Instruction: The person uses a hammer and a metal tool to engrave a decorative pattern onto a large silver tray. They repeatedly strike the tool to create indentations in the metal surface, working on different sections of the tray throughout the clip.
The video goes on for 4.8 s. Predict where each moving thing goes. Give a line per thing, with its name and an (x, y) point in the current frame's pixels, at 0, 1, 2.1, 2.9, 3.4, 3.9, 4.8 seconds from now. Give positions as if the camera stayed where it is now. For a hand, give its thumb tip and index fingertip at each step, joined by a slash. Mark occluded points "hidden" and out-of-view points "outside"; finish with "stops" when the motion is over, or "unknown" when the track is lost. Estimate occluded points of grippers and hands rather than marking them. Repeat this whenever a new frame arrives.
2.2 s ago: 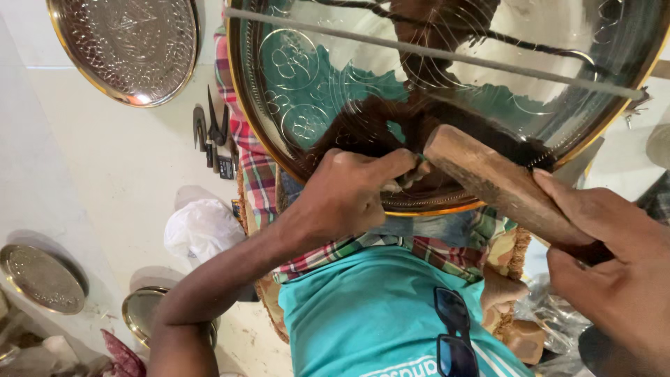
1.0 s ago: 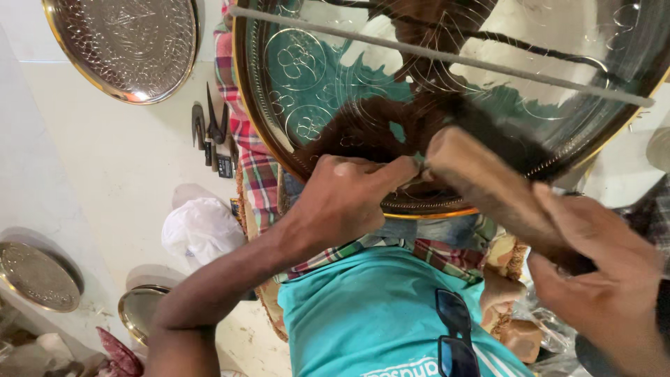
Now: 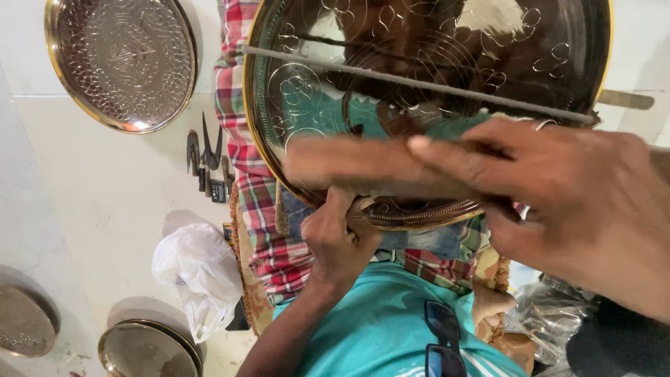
wooden mallet stick: (419, 170) (432, 164) (522, 146) (488, 237) (535, 272) (500, 227) (448, 155)
small metal engraving chisel: (364, 195) (365, 189) (401, 181) (423, 192) (434, 208) (427, 195) (379, 178)
left hand: (353, 207)/(360, 191) (359, 201)/(364, 178) (373, 208)/(397, 176) (394, 210)/(426, 186) (385, 196)/(443, 194) (390, 198)/(419, 183) (369, 208)/(371, 164)
right hand: (498, 206)/(427, 141) (479, 213)/(436, 139) (522, 208)/(549, 115) (470, 271)/(508, 228) (475, 283)/(499, 271) (493, 264)/(513, 231) (502, 201)/(456, 112)

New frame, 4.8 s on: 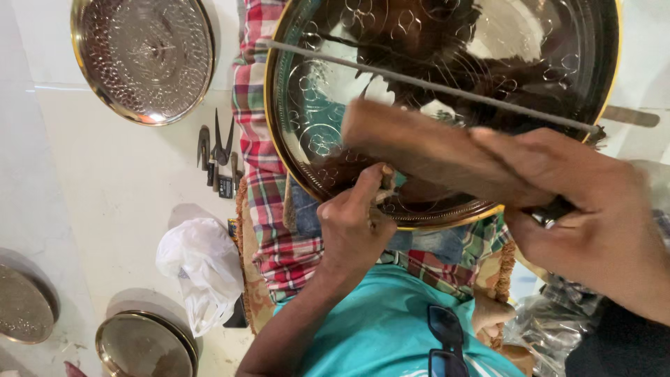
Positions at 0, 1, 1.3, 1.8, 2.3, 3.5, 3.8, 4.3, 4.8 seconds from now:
wooden mallet stick: (455, 159) (464, 140) (450, 162) (489, 139) (536, 194) (449, 147) (500, 167) (486, 141) (424, 142)
small metal engraving chisel: (385, 180) (395, 157) (400, 157) (407, 156) (442, 164) (390, 150) (384, 150) (373, 150) (361, 149)
left hand: (375, 210)/(379, 167) (384, 178)/(398, 147) (386, 178)/(394, 156) (388, 180)/(407, 149) (425, 175)/(437, 161) (375, 171)/(389, 137) (375, 171)/(380, 152) (378, 171)/(378, 140) (366, 157)/(366, 133)
right hand: (506, 207)/(465, 118) (489, 214)/(498, 135) (521, 217)/(478, 138) (529, 216)/(540, 123) (523, 250)/(564, 193) (481, 220)/(501, 145) (483, 197)/(418, 132) (472, 175)/(400, 117) (483, 198)/(457, 122)

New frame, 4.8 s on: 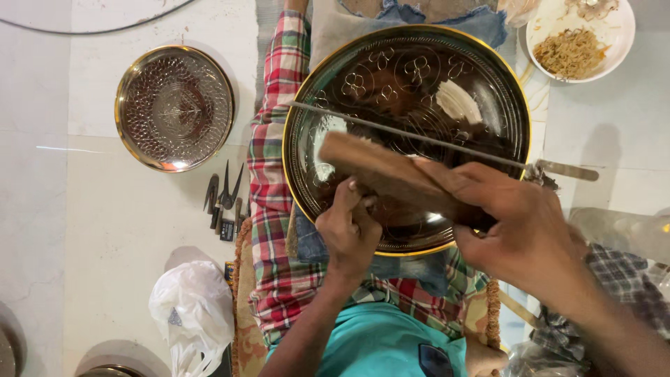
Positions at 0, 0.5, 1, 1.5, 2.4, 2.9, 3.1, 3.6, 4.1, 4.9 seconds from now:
wooden mallet stick: (408, 183) (461, 230) (466, 177) (464, 182) (458, 210) (464, 243) (488, 272) (470, 217) (445, 199) (457, 213)
small metal engraving chisel: (356, 190) (407, 186) (382, 189) hidden hidden (407, 195) (416, 208) (398, 195) (370, 209) (398, 209)
left hand: (360, 197)/(360, 176) (371, 206)/(403, 182) (364, 210)/(381, 179) (368, 217)/(365, 191) (376, 214)/(388, 195) (376, 213)/(406, 188) (403, 214)/(418, 206) (371, 211)/(397, 189) (366, 219)/(369, 187) (375, 217)/(384, 204)
right hand: (460, 231)/(433, 167) (467, 279)/(486, 226) (499, 233)/(498, 169) (496, 215)/(424, 163) (496, 251)/(476, 200) (488, 296)/(496, 242) (474, 299)/(510, 267) (485, 269)/(504, 214) (497, 242)/(457, 174) (494, 247)/(472, 193)

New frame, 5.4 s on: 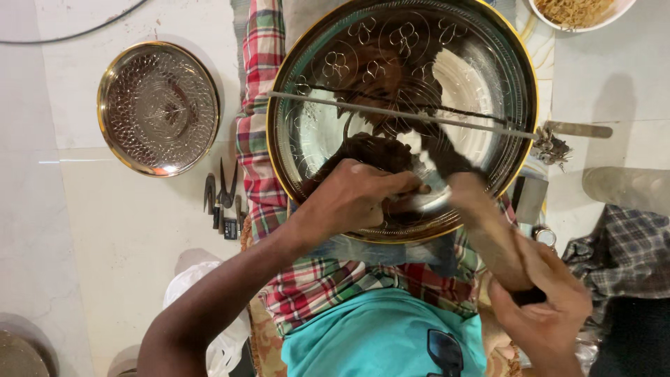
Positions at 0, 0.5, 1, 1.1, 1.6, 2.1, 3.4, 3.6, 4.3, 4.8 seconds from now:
wooden mallet stick: (494, 236) (474, 273) (590, 181) (600, 158) (627, 106) (571, 198) (501, 220) (462, 254) (457, 257) (462, 194)
small metal engraving chisel: (419, 190) (430, 220) (311, 164) (324, 157) (313, 124) (365, 197) (411, 198) (420, 211) (420, 218) (380, 201)
left hand: (386, 200)/(417, 180) (393, 206)/(430, 211) (319, 163)/(320, 151) (323, 153)/(328, 145) (321, 117)/(321, 104) (360, 203)/(363, 184) (378, 213)/(409, 195) (379, 212)/(417, 200) (382, 211)/(427, 210) (359, 215)/(363, 190)
right hand: (494, 279)/(519, 229) (465, 297)/(500, 273) (514, 196)/(543, 190) (519, 177)/(552, 174) (530, 149)/(547, 127) (526, 232)/(551, 200) (496, 265)/(516, 221) (470, 298)/(492, 258) (462, 291)/(488, 265) (477, 227)/(420, 167)

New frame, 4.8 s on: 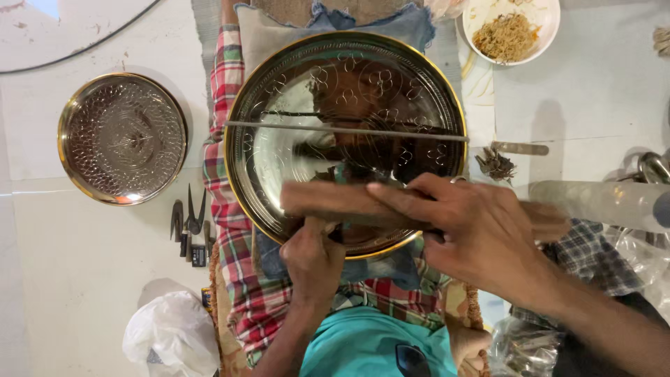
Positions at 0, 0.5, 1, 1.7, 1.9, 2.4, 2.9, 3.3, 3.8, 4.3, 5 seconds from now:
wooden mallet stick: (419, 209) (392, 188) (440, 257) (457, 268) (451, 254) (449, 209) (413, 197) (411, 182) (382, 196) (368, 207) (360, 205)
small metal engraving chisel: (345, 220) (308, 205) (380, 202) (388, 221) (386, 215) (363, 206) (348, 203) (338, 207) (319, 220) (326, 222) (335, 224)
left hand: (327, 235)/(329, 210) (319, 213)/(311, 199) (344, 209)/(384, 195) (345, 215)/(395, 214) (345, 217)/(391, 205) (332, 222)/(362, 196) (327, 230)/(346, 199) (325, 229)/(338, 200) (313, 235)/(318, 216) (312, 242)/(310, 225) (310, 235)/(322, 226)
right hand: (435, 241)/(378, 185) (418, 241)/(404, 169) (420, 295)/(449, 256) (430, 287)/(460, 261) (433, 289)/(460, 250) (447, 254)/(471, 200) (442, 251)/(439, 183) (439, 242)/(431, 170) (437, 250)/(414, 188) (428, 234)/(355, 184) (435, 223)/(374, 173)

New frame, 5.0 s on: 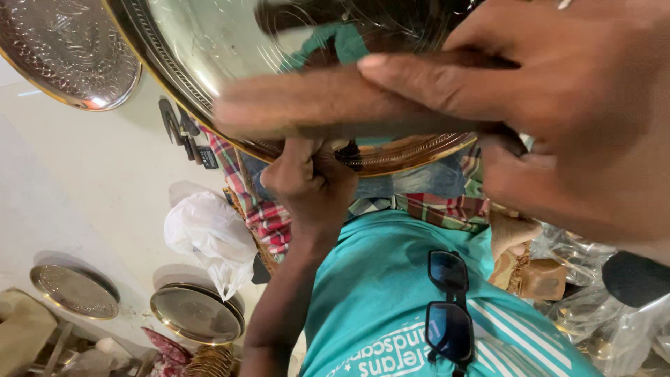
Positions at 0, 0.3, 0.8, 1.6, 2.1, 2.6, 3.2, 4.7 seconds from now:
wooden mallet stick: (377, 103) (502, 86) (478, 186) (480, 168) (543, 143) (431, 91) (365, 107) (423, 107)
small metal engraving chisel: (347, 122) (353, 123) (399, 139) (399, 125) (400, 125) (356, 121) hidden hidden
left hand: (314, 142)/(328, 129) (328, 160)/(349, 117) (366, 149)/(402, 125) (340, 133)/(398, 113) (376, 154)/(396, 119) (340, 154)/(353, 110) (336, 157)/(324, 146) (357, 148)/(355, 126)
right hand: (498, 122)/(399, 43) (513, 175)/(511, 67) (486, 229)/(519, 192) (462, 212)/(501, 167) (493, 195)/(529, 144) (496, 133)/(457, 36) (485, 144)/(359, 84) (530, 129)/(432, 54)

